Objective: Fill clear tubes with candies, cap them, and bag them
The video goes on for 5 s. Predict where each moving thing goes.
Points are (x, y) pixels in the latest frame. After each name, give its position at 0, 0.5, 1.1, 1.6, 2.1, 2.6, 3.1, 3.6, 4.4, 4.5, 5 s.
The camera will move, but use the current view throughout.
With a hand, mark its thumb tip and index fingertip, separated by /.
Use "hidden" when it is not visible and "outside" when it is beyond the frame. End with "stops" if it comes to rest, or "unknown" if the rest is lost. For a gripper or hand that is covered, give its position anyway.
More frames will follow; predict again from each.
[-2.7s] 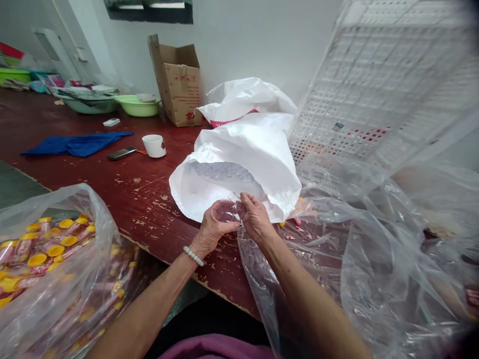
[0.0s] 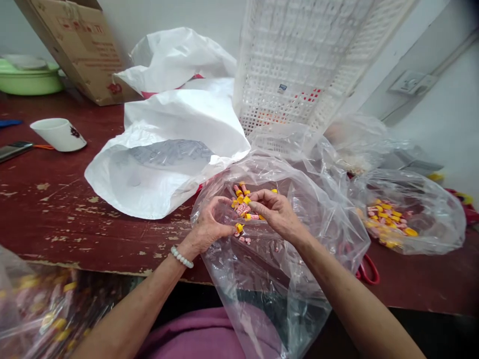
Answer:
bunch of clear tubes: hidden (229, 216) (213, 219) (228, 221) (236, 231) (216, 222) (230, 227) (239, 234) (215, 222) (215, 221) (223, 224)
yellow cap with pink candy: (249, 216) (250, 209) (223, 213) (239, 217) (249, 234) (226, 222) (241, 229) (249, 240) (226, 221) (227, 222) hidden
yellow cap with pink candy: hidden hidden hidden (270, 202) (242, 214) (219, 210) (237, 218) (248, 231) (217, 211) (219, 212) hidden
yellow cap with pink candy: hidden hidden hidden hidden hidden hidden (271, 206) (241, 222) (207, 211) (209, 211) hidden
right hand: (250, 202)/(250, 204) (251, 210)/(249, 211) (240, 228)/(240, 204) (265, 205)/(270, 196) (247, 218)/(249, 215) (270, 204)/(264, 201) (265, 208)/(265, 202) (261, 224)/(241, 213) (253, 217)/(246, 210) (252, 213)/(248, 205) (224, 243)/(226, 225)

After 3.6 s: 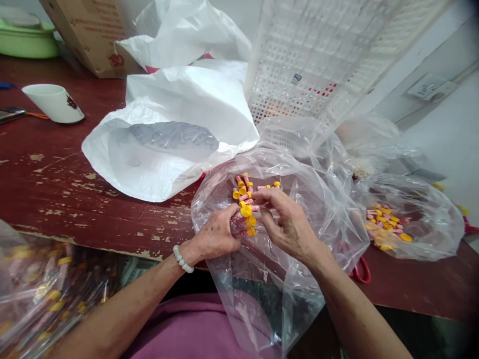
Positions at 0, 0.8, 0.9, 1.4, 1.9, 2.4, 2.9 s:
bunch of clear tubes: (241, 223) (217, 210) (218, 209) (226, 213) (218, 215) (214, 211) (222, 212)
yellow cap with pink candy: (250, 230) (229, 209) (230, 210) hidden hidden hidden hidden
yellow cap with pink candy: (250, 221) (220, 199) (222, 200) hidden hidden hidden hidden
yellow cap with pink candy: (245, 211) (210, 198) (211, 198) hidden hidden hidden hidden
left hand: (239, 238)/(247, 221) (230, 224)/(221, 205) (233, 224)/(223, 206) (234, 229)/(231, 208) (230, 228)/(229, 209) (230, 226)/(223, 208) (234, 227)/(233, 216)
right hand: (266, 215)/(247, 202) (255, 208)/(247, 201) (255, 204)/(251, 196) (225, 231)/(229, 213) (220, 244)/(228, 189) (253, 203)/(259, 190) (275, 201)/(278, 194)

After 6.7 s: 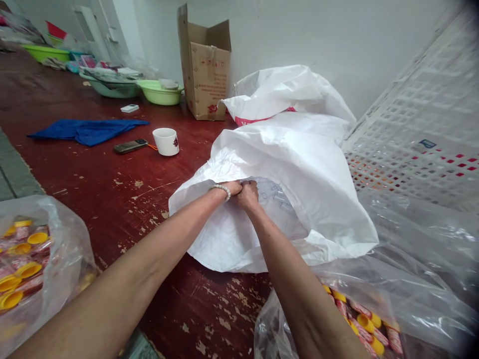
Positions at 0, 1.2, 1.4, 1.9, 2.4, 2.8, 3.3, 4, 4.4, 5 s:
bunch of clear tubes: hidden (219, 239) (204, 263) outside outside outside outside outside outside outside
left hand: (251, 180)/(250, 176) (240, 255)/(232, 229) (233, 281)/(223, 251) outside outside outside outside outside outside outside
right hand: (234, 191)/(239, 186) (219, 285)/(231, 236) (350, 345)/(328, 324) (367, 346)/(349, 315) outside outside outside outside/(358, 353) outside (384, 348)/(374, 338)

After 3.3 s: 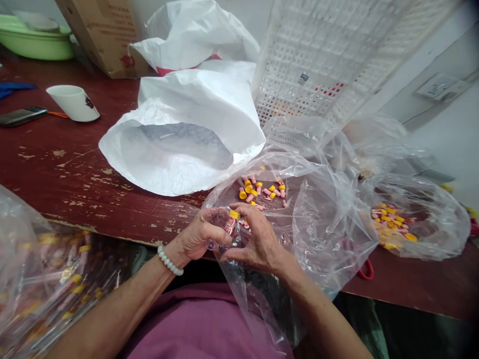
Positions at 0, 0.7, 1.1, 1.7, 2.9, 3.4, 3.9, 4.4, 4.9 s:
bunch of clear tubes: (224, 225) (219, 211) (224, 218) (218, 210) (226, 214) (234, 218) (229, 226) (28, 206) hidden
yellow cap with pink candy: (234, 215) (232, 206) (231, 206) (229, 205) (237, 211) hidden hidden hidden hidden
yellow cap with pink candy: hidden (257, 199) (239, 212) (220, 211) (229, 216) hidden hidden hidden hidden
left hand: (231, 240)/(237, 223) (232, 226)/(230, 210) (239, 233)/(238, 220) (230, 223)/(226, 207) (231, 228)/(234, 216) (239, 234)/(243, 223) (240, 234)/(237, 228) (66, 217)/(57, 200) outside
right hand: (219, 261)/(230, 212) (257, 201)/(255, 196) (237, 222)/(240, 213) (268, 191)/(267, 192) (271, 187)/(266, 183) (242, 206)/(243, 202) (223, 237)/(225, 226) (219, 226)/(215, 201) (187, 195)/(174, 189)

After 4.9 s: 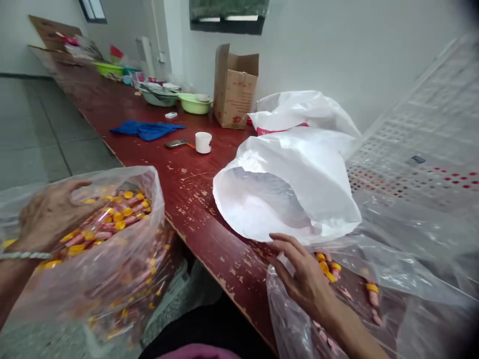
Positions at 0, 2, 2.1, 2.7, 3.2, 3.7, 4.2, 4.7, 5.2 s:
bunch of clear tubes: hidden (250, 221) (254, 227) (260, 240) (268, 259) (302, 280) (314, 273) (326, 296) (324, 292)
yellow cap with pink candy: hidden hidden hidden hidden hidden hidden (348, 277) (353, 289) (344, 297)
left hand: (108, 193)/(94, 188) (254, 208)/(260, 203) (256, 220)/(263, 211) (272, 233)/(262, 229) (281, 273)/(284, 259) (325, 298)/(311, 277) (335, 299)/(323, 278) (350, 335)/(340, 309) (354, 333)/(343, 307)
right hand: (275, 254)/(266, 243) (249, 231)/(246, 208) (251, 238)/(246, 215) (257, 253)/(261, 225) (262, 273)/(281, 232) (369, 279)/(369, 275) (351, 284)/(350, 284) (355, 302)/(343, 294) (380, 317)/(372, 292)

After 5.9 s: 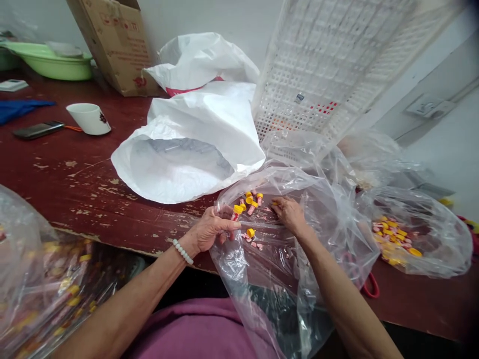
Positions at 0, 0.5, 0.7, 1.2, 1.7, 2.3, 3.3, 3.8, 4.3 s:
bunch of clear tubes: (227, 218) (231, 221) (233, 222) (230, 225) (222, 219) (232, 226) (215, 218) (86, 203) hidden
right hand: (275, 204)/(273, 201) (246, 213)/(243, 211) (242, 229)/(237, 218) (225, 246)/(235, 211) (259, 194)/(258, 191) (239, 213)/(239, 210) (250, 203)/(252, 202) unknown

